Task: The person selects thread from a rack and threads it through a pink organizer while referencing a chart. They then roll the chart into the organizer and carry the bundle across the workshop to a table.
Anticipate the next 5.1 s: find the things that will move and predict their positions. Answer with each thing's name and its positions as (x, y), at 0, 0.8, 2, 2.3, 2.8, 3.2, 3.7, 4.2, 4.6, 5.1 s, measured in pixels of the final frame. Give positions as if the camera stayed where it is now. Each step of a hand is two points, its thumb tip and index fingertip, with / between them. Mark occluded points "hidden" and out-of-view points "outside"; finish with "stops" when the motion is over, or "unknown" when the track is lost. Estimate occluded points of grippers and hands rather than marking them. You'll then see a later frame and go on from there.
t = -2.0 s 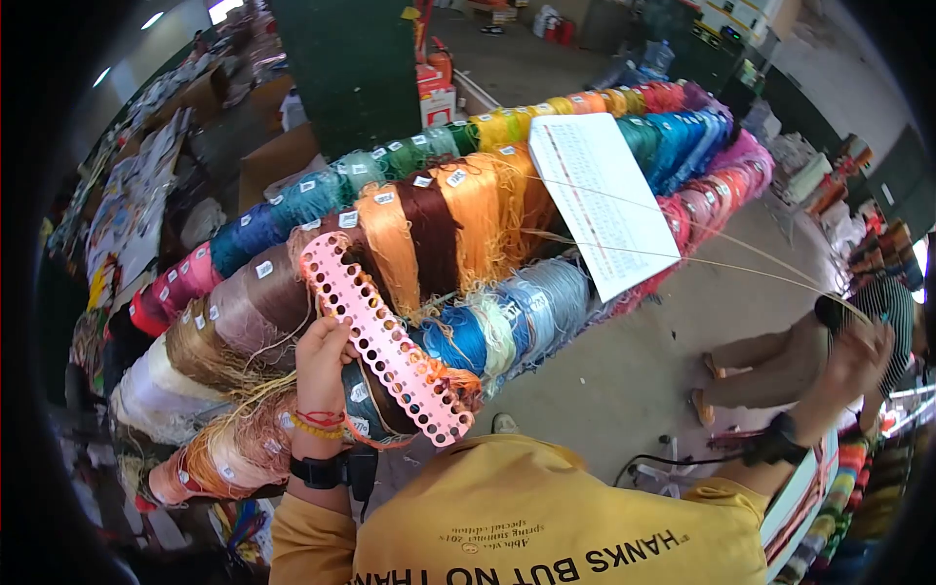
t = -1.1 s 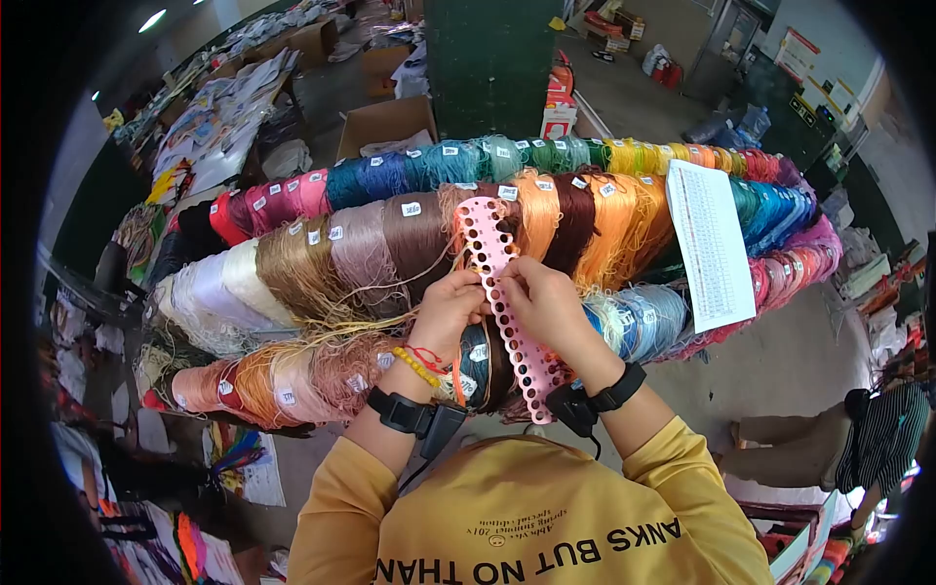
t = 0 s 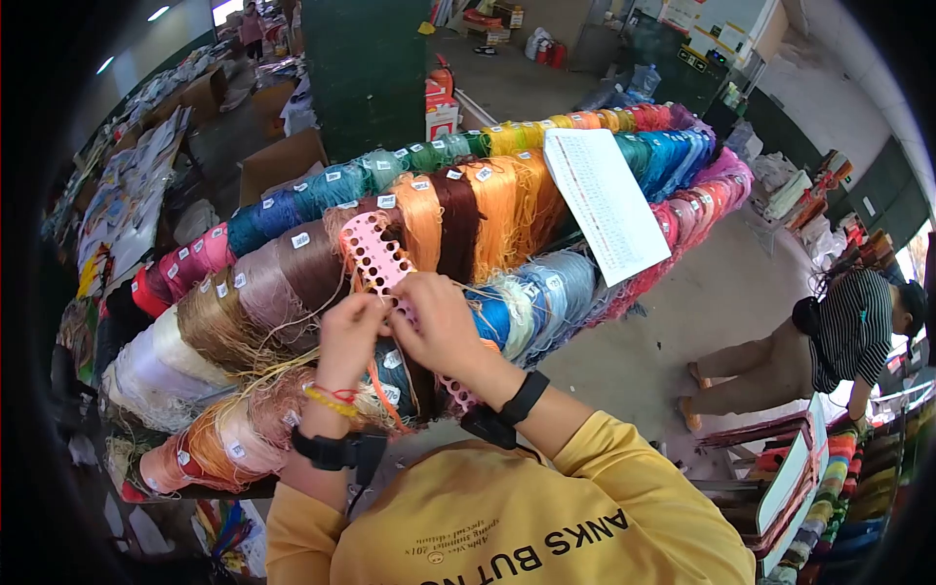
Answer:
light orange thread strand: (388, 300) (297, 359) stops
white thread strand: hidden hidden (166, 349) (165, 348) (153, 359) (235, 375) (439, 293) (397, 295) (388, 287) (402, 289)
left hand: (380, 302)/(387, 307) (200, 385)/(201, 389) (165, 345)/(165, 349) (161, 344)/(164, 349) (149, 345)/(150, 346) (209, 372)/(203, 369) (388, 307)/(390, 307) (383, 301)/(389, 300) (388, 297)/(394, 294) (404, 300)/(412, 300)
right hand: (400, 316)/(402, 290) (403, 322)/(409, 278) (474, 327)/(476, 292) (455, 333)/(456, 296) (431, 341)/(425, 302) (272, 412)/(240, 369) (534, 230)/(539, 180) (410, 278)/(413, 271) (402, 288)/(401, 280) (408, 300)/(411, 287)

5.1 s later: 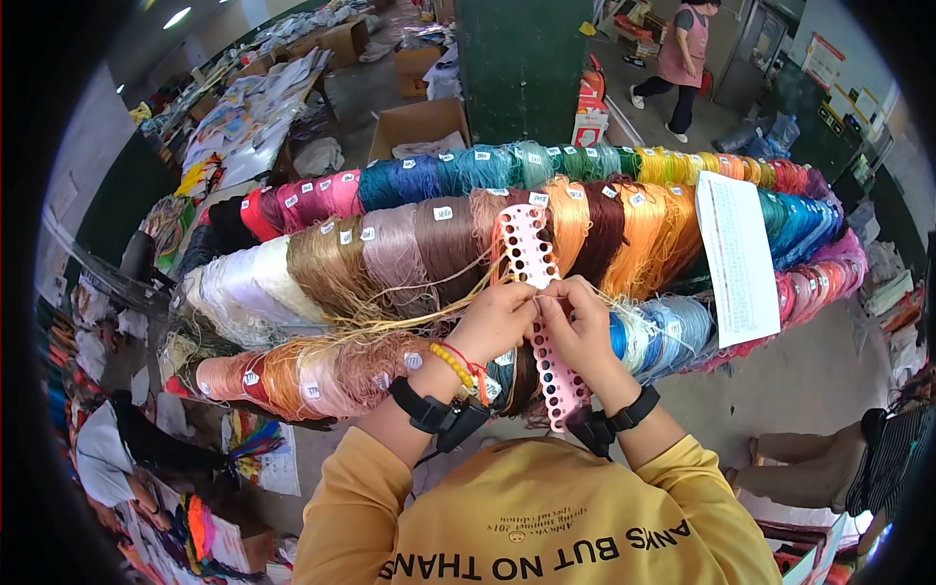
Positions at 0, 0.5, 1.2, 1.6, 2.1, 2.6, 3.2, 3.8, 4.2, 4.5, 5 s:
pink thread organizer with orange and brown threads: (541, 322) (538, 307) (553, 318) (543, 310) hidden hidden outside outside hidden hidden hidden
white paper color chart: (739, 259) (739, 259) (731, 258) (729, 257) (738, 219) (180, 553) outside outside hidden hidden hidden
white thread strand: (538, 294) (386, 309) hidden hidden hidden hidden hidden hidden hidden hidden hidden
left hand: (537, 305)/(542, 307) (260, 302)/(269, 305) (542, 303)/(532, 312) (517, 309)/(521, 289) unknown
right hand: (542, 307)/(548, 296) (531, 315)/(544, 274) (773, 253)/(787, 248) (775, 245)/(776, 252) (836, 271)/(821, 272) outside/(187, 578) outside unknown

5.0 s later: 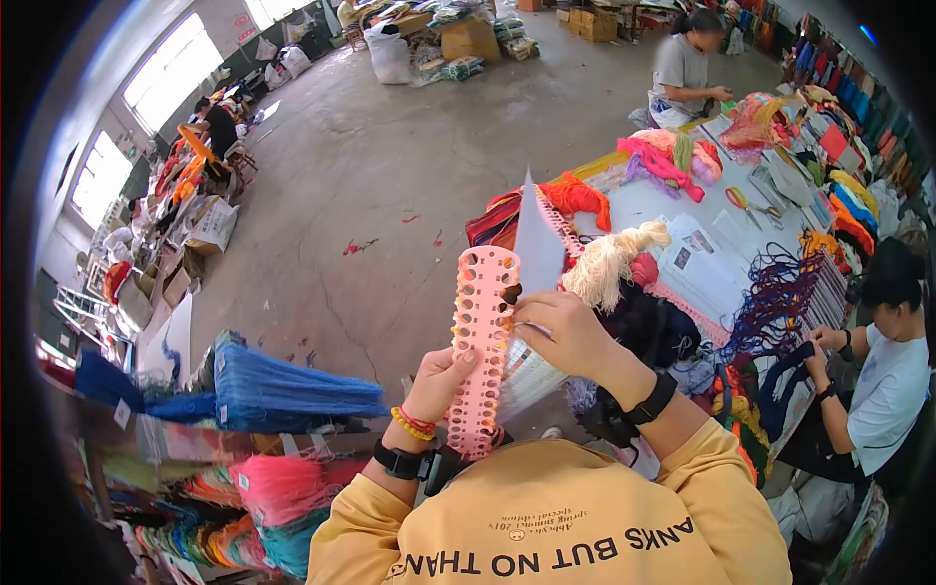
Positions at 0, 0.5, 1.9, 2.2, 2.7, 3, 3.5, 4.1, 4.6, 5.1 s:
pink thread organizer with orange and brown threads: (481, 351) (360, 255) (556, 224) (557, 199) (543, 191) stops
white paper color chart: (537, 271) (590, 255) (616, 213) (615, 180) (590, 157) (545, 137) (440, 122) (393, 115) (413, 106) (418, 103)
left hand: (468, 352)/(485, 359) (346, 232)/(357, 231) (550, 225)/(547, 226) (547, 202)/(544, 192) (557, 161)/(562, 165) (538, 116)/(551, 115) (439, 89)/(440, 96) (395, 67)/(391, 81) (396, 102)/(411, 104) (392, 90)/(417, 97)
right hand: (521, 333)/(519, 320) (655, 230)/(654, 236) (657, 203)/(658, 209) (640, 174)/(643, 178) (628, 151)/(629, 155) (569, 118)/(559, 123) (457, 104)/(445, 111) (396, 110)/(384, 115) (432, 87)/(441, 92) (431, 92)/(428, 94)

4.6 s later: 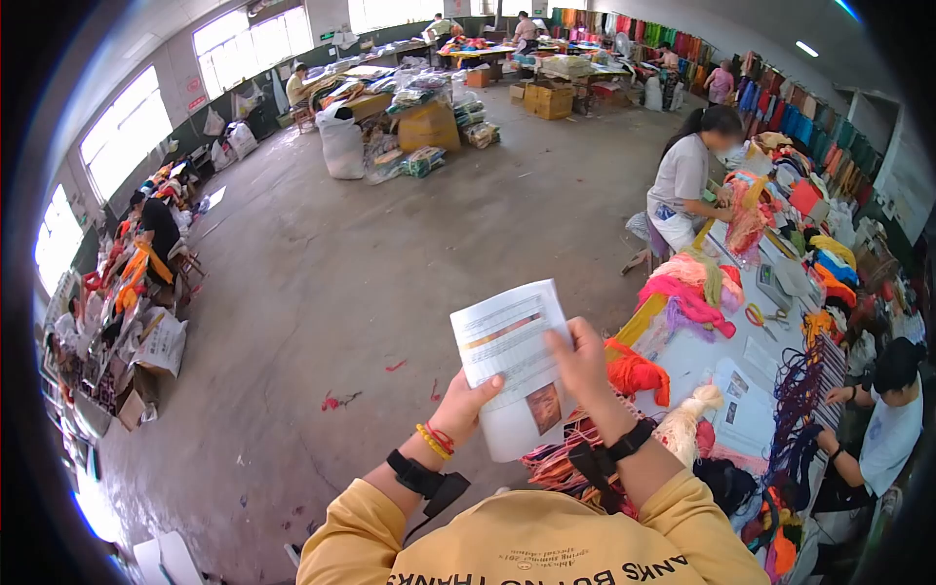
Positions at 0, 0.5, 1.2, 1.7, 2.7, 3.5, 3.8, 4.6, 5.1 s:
white paper color chart: (515, 369) (521, 362) (503, 378) (463, 374) (448, 387) (501, 381) (526, 378) (578, 397) (635, 399)
left hand: (494, 373)/(497, 350) (466, 331)/(504, 334) (493, 358)/(502, 345) (463, 353)/(460, 347) (440, 368)/(438, 371) (476, 351)/(478, 352) (501, 343)/(505, 347) (578, 416)/(576, 420) (597, 420)/(598, 424)
right hand: (547, 335)/(557, 338) (549, 346)/(533, 340) (505, 373)/(500, 366) (482, 401)/(490, 357) (488, 413)/(482, 393) (534, 407)/(543, 384) (552, 411)/(566, 384) (589, 404)/(585, 384) (637, 412)/(643, 412)

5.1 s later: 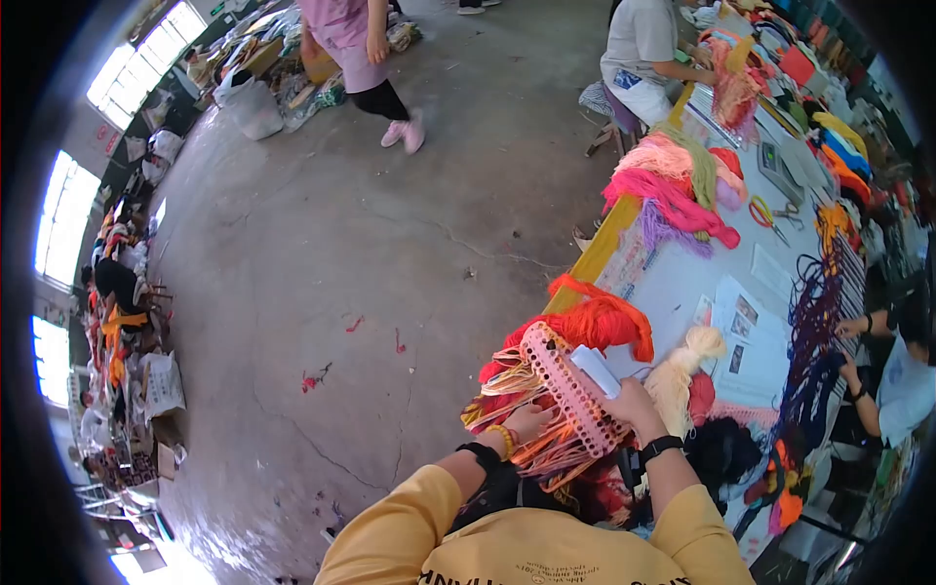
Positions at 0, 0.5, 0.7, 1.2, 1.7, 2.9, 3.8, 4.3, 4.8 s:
pink thread organizer with orange and brown threads: (573, 392) (534, 392) (519, 388) (379, 456) (341, 523) (231, 460) (183, 376) (185, 325) (148, 264)
white paper color chart: (600, 374) (557, 406) (549, 412) (409, 377) (279, 470) (212, 446) (176, 366) (179, 314) (134, 255)
pink thread organizer with red and dark threads: hidden hidden hidden (396, 462) (347, 510) (233, 452) (197, 359) (187, 319) (152, 257)
left hand: (548, 410)/(551, 412) (560, 394)/(567, 398) (534, 399)/(545, 408) (383, 470)/(403, 458) (333, 544)/(357, 519) (204, 454)/(220, 434) (173, 360)/(182, 349) (179, 308)/(190, 301) (149, 293)/(160, 287)
right hand: (601, 398)/(613, 389) (572, 435)/(572, 418) (561, 449)/(554, 431) (425, 426)/(416, 391) (309, 495)/(293, 470) (221, 474)/(226, 436) (190, 378)/(172, 345) (190, 318)/(174, 296) (140, 254)/(134, 247)

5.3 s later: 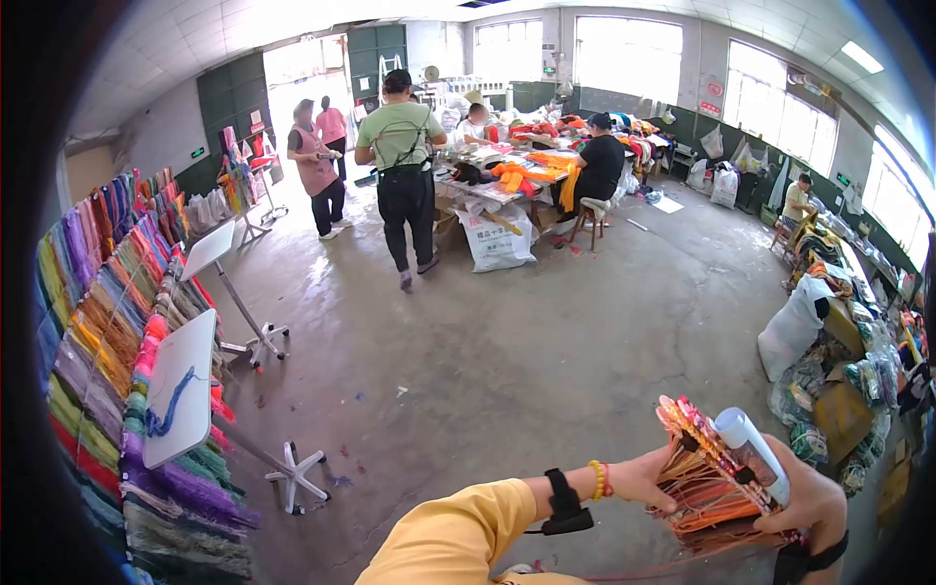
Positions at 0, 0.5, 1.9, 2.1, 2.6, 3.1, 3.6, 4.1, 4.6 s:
pink thread organizer with orange and brown threads: (724, 465) (868, 341) (868, 439) (868, 436) (900, 424) (910, 435) (910, 413) hidden hidden
white paper color chart: (755, 453) (900, 330) (882, 435) (883, 430) (913, 418) hidden (915, 420) hidden hidden
pink thread organizer with red and dark threads: (736, 459) (874, 329) hidden hidden (903, 422) (908, 419) (912, 416) hidden hidden
left hand: (677, 509)/(700, 448) (825, 465)/(827, 436) (835, 444)/(831, 453) (837, 435)/(835, 448) (893, 444)/(894, 454) (899, 450)/(899, 458) unknown
right hand: (757, 530)/(761, 439) (904, 403)/(894, 333) (878, 443)/(865, 440) (881, 438)/(868, 436) unknown

